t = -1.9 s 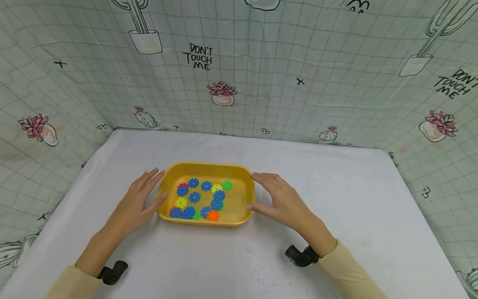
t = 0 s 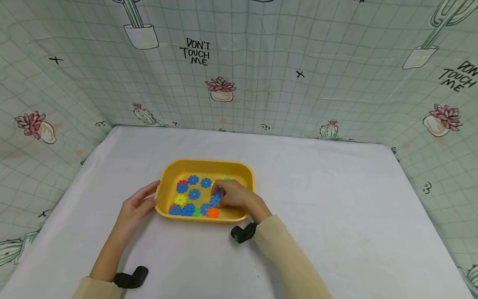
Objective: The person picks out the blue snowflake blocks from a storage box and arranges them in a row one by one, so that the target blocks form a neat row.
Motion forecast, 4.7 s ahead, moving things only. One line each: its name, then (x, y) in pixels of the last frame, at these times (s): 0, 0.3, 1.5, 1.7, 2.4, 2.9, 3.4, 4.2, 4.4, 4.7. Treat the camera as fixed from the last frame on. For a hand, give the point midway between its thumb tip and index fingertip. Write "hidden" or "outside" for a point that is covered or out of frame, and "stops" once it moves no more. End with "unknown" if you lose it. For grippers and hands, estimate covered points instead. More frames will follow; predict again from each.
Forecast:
blue snowflake block: (215, 201) (214, 201) (213, 199) (212, 197) (228, 191) (249, 186) (267, 185) (274, 191) stops
right hand: (216, 199) (216, 200) (214, 196) (215, 195) (232, 188) (254, 184) (272, 183) (279, 189) stops

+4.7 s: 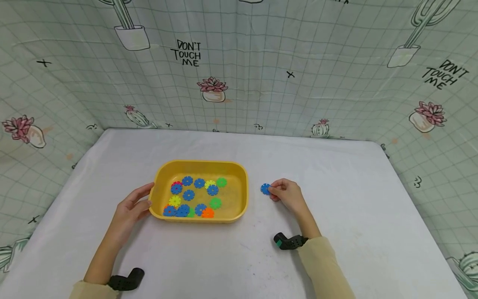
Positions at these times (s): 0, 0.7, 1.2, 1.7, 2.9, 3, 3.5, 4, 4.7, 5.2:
right hand: (271, 187) (269, 188) (268, 187) (270, 185) (232, 193) (222, 196) (199, 198) (188, 206) (186, 209) (183, 211)

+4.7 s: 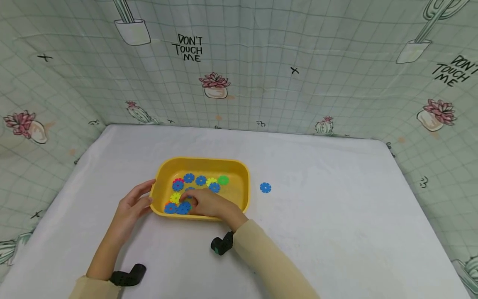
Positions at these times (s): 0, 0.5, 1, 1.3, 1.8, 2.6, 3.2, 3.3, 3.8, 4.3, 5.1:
blue snowflake block: (184, 208) (184, 207) (184, 207) (185, 207) (185, 207) (186, 205) (186, 203) (186, 203) (183, 200) (189, 192) (245, 185)
right hand: (187, 207) (184, 208) (184, 208) (185, 208) (185, 208) (186, 206) (190, 204) (190, 203) (188, 199) (197, 191) (253, 183)

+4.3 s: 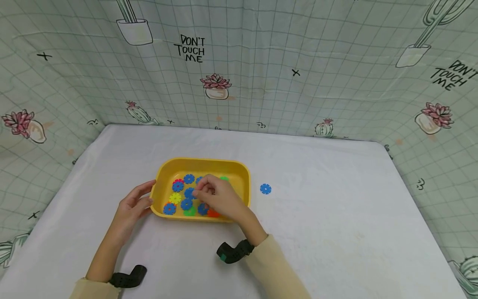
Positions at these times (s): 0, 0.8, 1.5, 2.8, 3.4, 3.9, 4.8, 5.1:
blue snowflake block: (190, 194) (247, 186) (283, 184) (284, 189) stops
right hand: (198, 192) (254, 185) (289, 183) (289, 189) (289, 190) (289, 190) (287, 187) (276, 184)

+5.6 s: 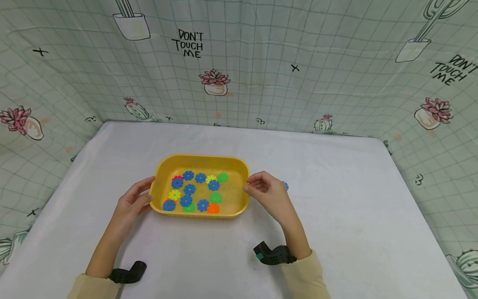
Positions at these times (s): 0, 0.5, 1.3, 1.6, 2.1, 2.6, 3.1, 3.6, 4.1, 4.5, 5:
blue snowflake block: (186, 201) (186, 201) (186, 201) (186, 201) (186, 201) (186, 201) (186, 200) (188, 201) (187, 193) (192, 184) (215, 178)
right hand: (247, 185) (221, 190) (191, 200) (188, 199) (188, 199) (188, 200) (188, 200) (191, 198) (190, 190) (198, 181) (223, 177)

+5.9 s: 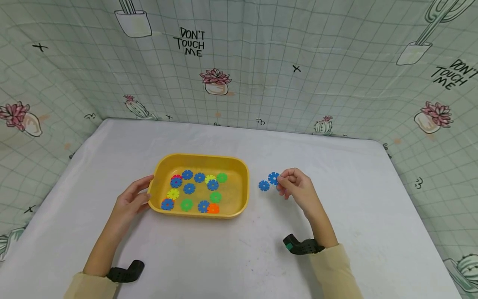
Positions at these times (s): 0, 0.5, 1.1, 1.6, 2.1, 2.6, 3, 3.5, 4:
blue snowflake block: (274, 179) (294, 184) (299, 188) stops
right hand: (280, 177) (299, 183) (304, 187) (305, 189) (304, 190) (305, 189) (305, 188) (289, 182) (248, 182)

